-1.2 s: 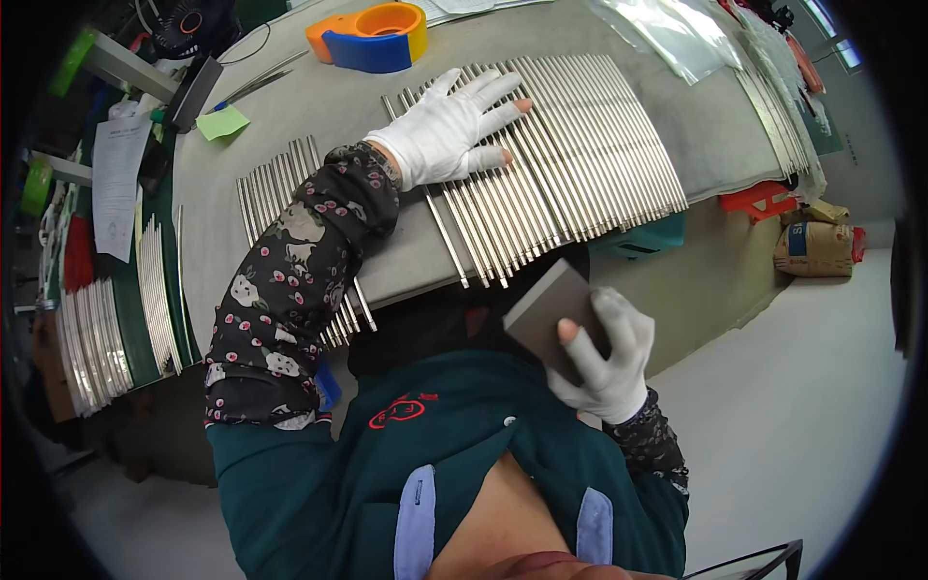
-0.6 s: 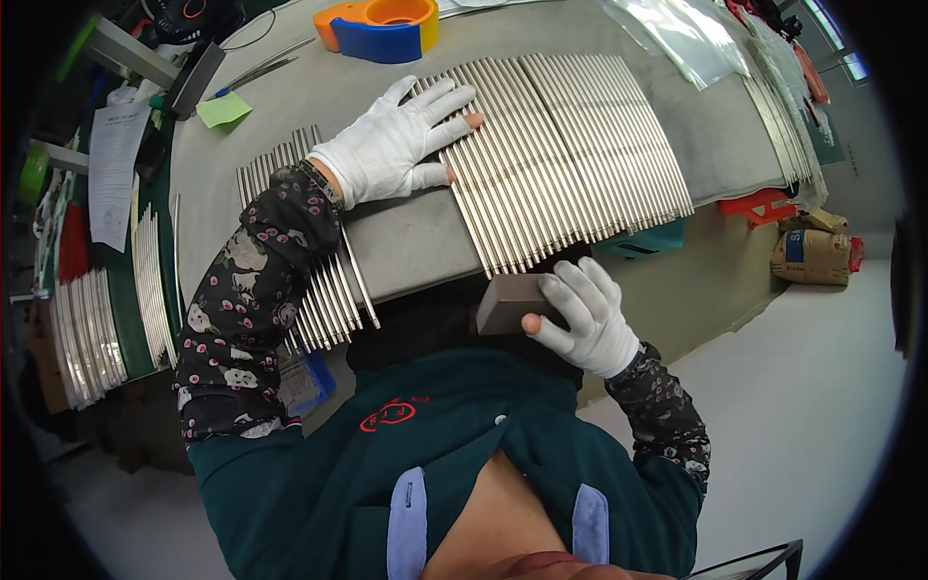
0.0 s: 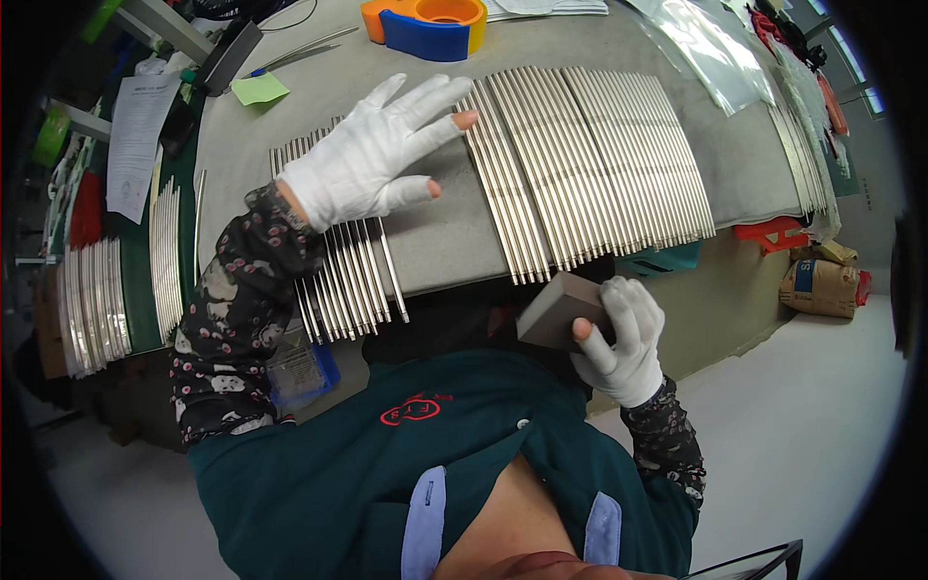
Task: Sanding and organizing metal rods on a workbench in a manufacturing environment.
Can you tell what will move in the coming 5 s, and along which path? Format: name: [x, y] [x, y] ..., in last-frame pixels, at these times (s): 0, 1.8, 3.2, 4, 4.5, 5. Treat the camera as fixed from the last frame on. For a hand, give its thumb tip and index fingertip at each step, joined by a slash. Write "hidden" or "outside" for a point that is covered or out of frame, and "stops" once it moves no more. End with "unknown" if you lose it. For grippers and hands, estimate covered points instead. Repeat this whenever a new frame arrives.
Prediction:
dark sanding block: [563, 312] [592, 310] [484, 295] [502, 288] [463, 235] [470, 266]
bunch of shiny metal rods: [519, 174] [497, 183] [495, 182] [496, 183] [496, 175] [490, 182]
left hand: [443, 200]/[475, 112] [428, 141]/[427, 82] [430, 156]/[416, 91] [432, 155]/[416, 86] [428, 163]/[414, 94] [423, 165]/[410, 96]
right hand: [574, 322]/[576, 317] [578, 341]/[615, 290] [467, 327]/[464, 261] [488, 333]/[482, 269] [452, 291]/[454, 226] [454, 303]/[452, 239]

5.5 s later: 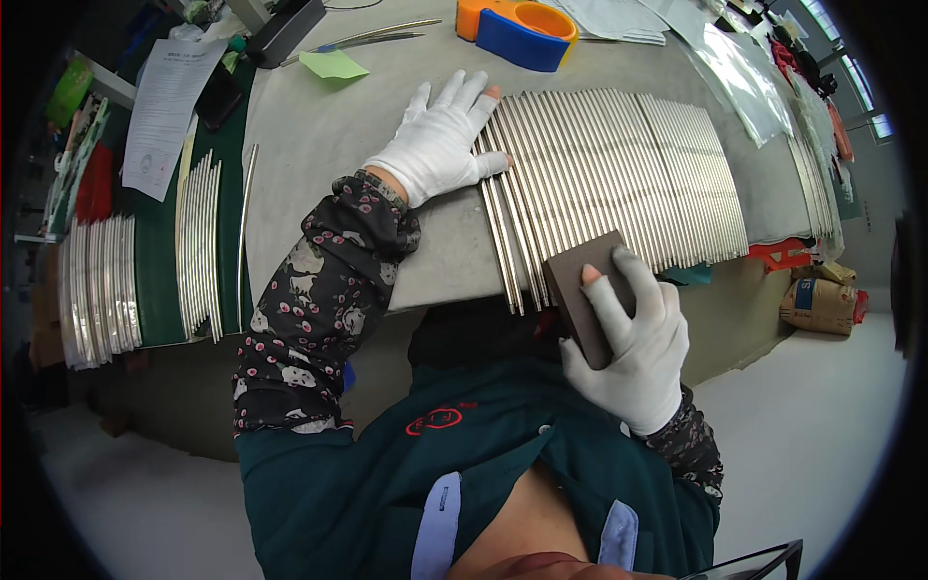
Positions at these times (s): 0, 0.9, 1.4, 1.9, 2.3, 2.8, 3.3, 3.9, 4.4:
dark sanding block: [592, 296] [588, 323] [567, 328] [548, 332] [629, 308] [606, 313] [567, 310] [559, 302] [562, 296]
bunch of shiny metal rods: [566, 193] [559, 193] [555, 193] [554, 194] [533, 198] [501, 209] [497, 208] [497, 211] hidden
left hand: [505, 164]/[490, 93] [497, 172]/[483, 93] [489, 178]/[469, 95] [491, 181]/[471, 97] [531, 185]/[542, 119] [500, 188]/[512, 119] [498, 167]/[488, 97] [506, 171]/[493, 98] unknown
right hand: [574, 341]/[584, 278] [577, 365]/[578, 309] [557, 372]/[560, 314] [551, 372]/[546, 314] [611, 348]/[631, 289] [593, 354]/[606, 295] [554, 355]/[562, 296] [549, 341]/[550, 283] [547, 332]/[554, 268]

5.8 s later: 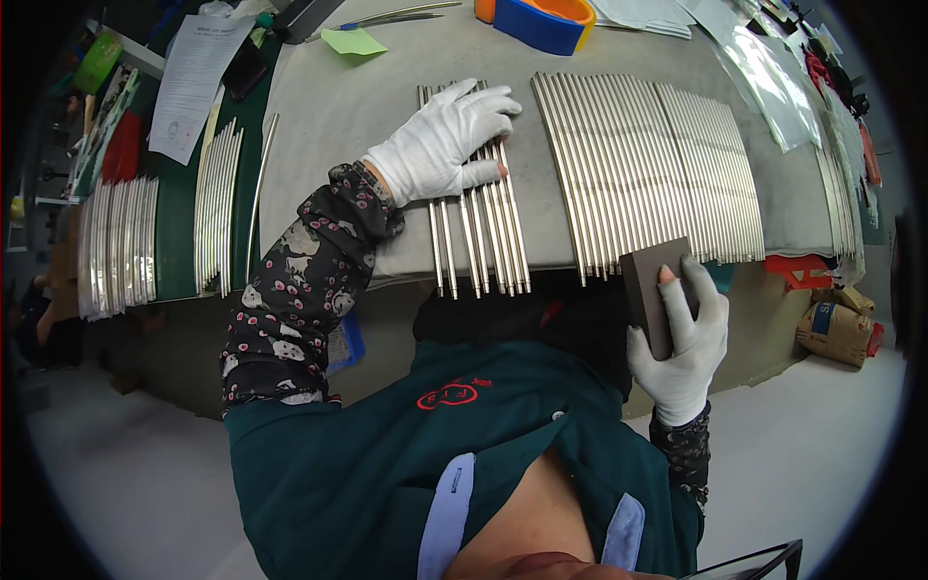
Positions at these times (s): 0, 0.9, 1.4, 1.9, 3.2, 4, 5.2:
dark sanding block: [660, 294] [654, 296] [595, 306] [546, 296] [542, 289] [523, 214] [564, 291]
bunch of shiny metal rods: [476, 191] [485, 188] [498, 191] [503, 187] [499, 184] [498, 182] hidden
left hand: [508, 177]/[508, 125] [539, 163]/[556, 102] [514, 148]/[514, 76] [505, 149]/[489, 81] [498, 151]/[485, 84] [495, 152]/[483, 86] unknown
right hand: [639, 330]/[665, 269] [633, 333]/[659, 273] [579, 349]/[593, 287] [527, 329]/[539, 268] [527, 330]/[537, 264] [508, 266]/[523, 205] [551, 336]/[558, 275]

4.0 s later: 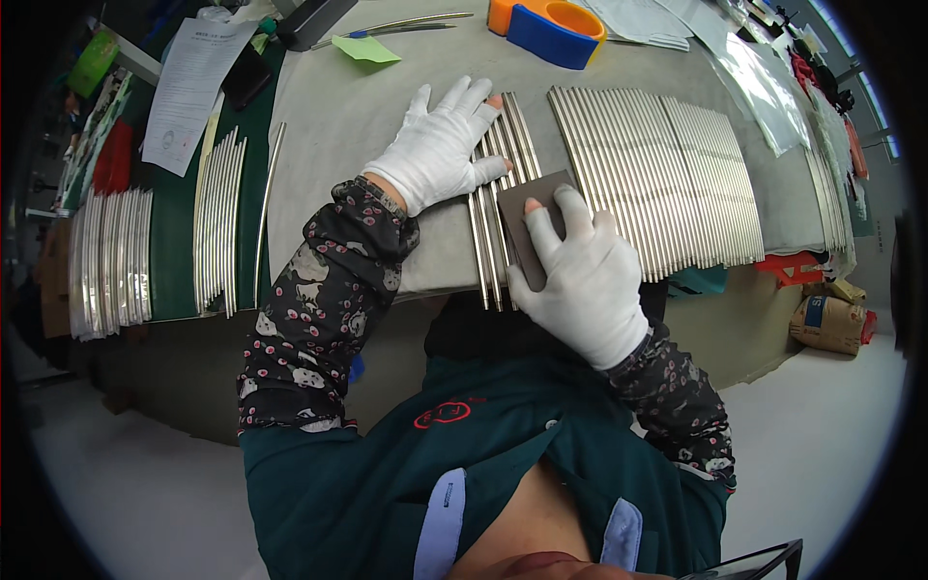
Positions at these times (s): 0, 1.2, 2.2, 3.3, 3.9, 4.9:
dark sanding block: [539, 228] [583, 302] [640, 295] [577, 308] [596, 308] [671, 297]
right hand: [526, 280]/[540, 219] [570, 346]/[579, 287] [624, 336]/[645, 275] [566, 355]/[575, 293] [591, 353]/[601, 292] [650, 333]/[680, 275]

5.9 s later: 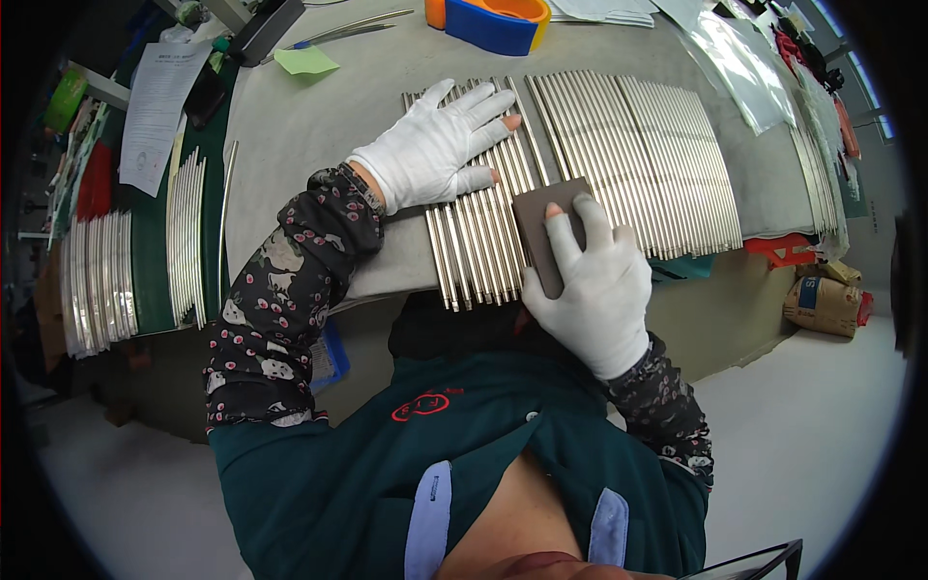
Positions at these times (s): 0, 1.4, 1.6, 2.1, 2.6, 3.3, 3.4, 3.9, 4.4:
dark sanding block: [554, 235] [552, 286] [559, 288] [684, 283] [608, 325] [628, 318] [630, 310] [594, 233] [618, 314]
bunch of shiny metal rods: [476, 191] [478, 193] [475, 193] [494, 195] stops
left hand: [498, 181]/[518, 118] [490, 178]/[510, 116] [489, 183]/[508, 117] [572, 223]/[597, 169] [496, 189]/[512, 117] [529, 183]/[553, 129] stops
right hand: [542, 285]/[558, 224] [540, 336]/[549, 272] [557, 322]/[567, 258] [662, 316]/[699, 259] [594, 369]/[611, 314] [611, 357]/[637, 302] [612, 349]/[639, 294] [578, 285]/[601, 226] [605, 345]/[621, 286]

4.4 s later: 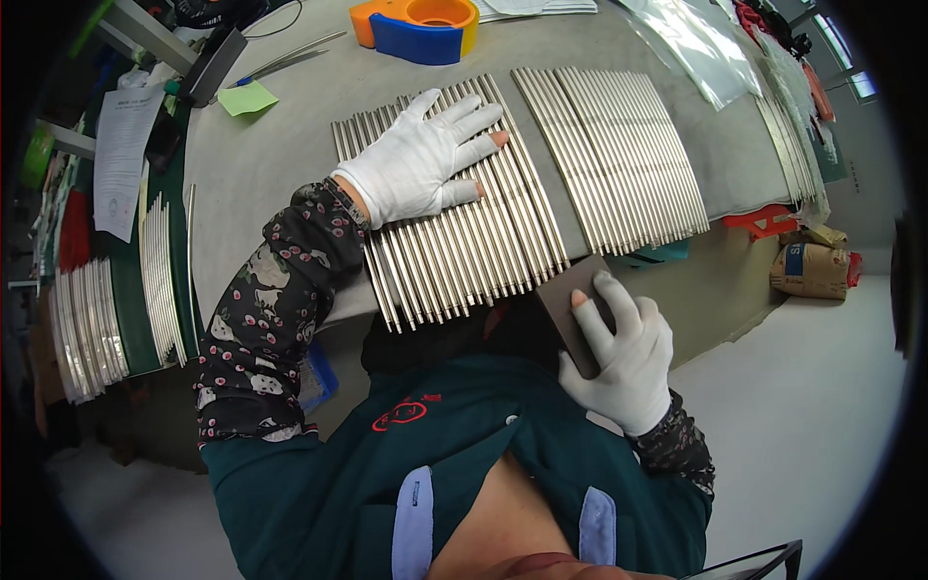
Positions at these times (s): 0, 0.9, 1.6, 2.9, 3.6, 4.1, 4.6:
dark sanding block: [580, 313] [602, 287] [586, 287] [574, 260] [572, 271] [661, 267] [630, 288]
right hand: [571, 345]/[579, 285] [587, 328]/[603, 269] [570, 313]/[583, 257] [570, 297]/[575, 236] [563, 299]/[569, 242] [640, 302]/[671, 248] [618, 327]/[640, 268]

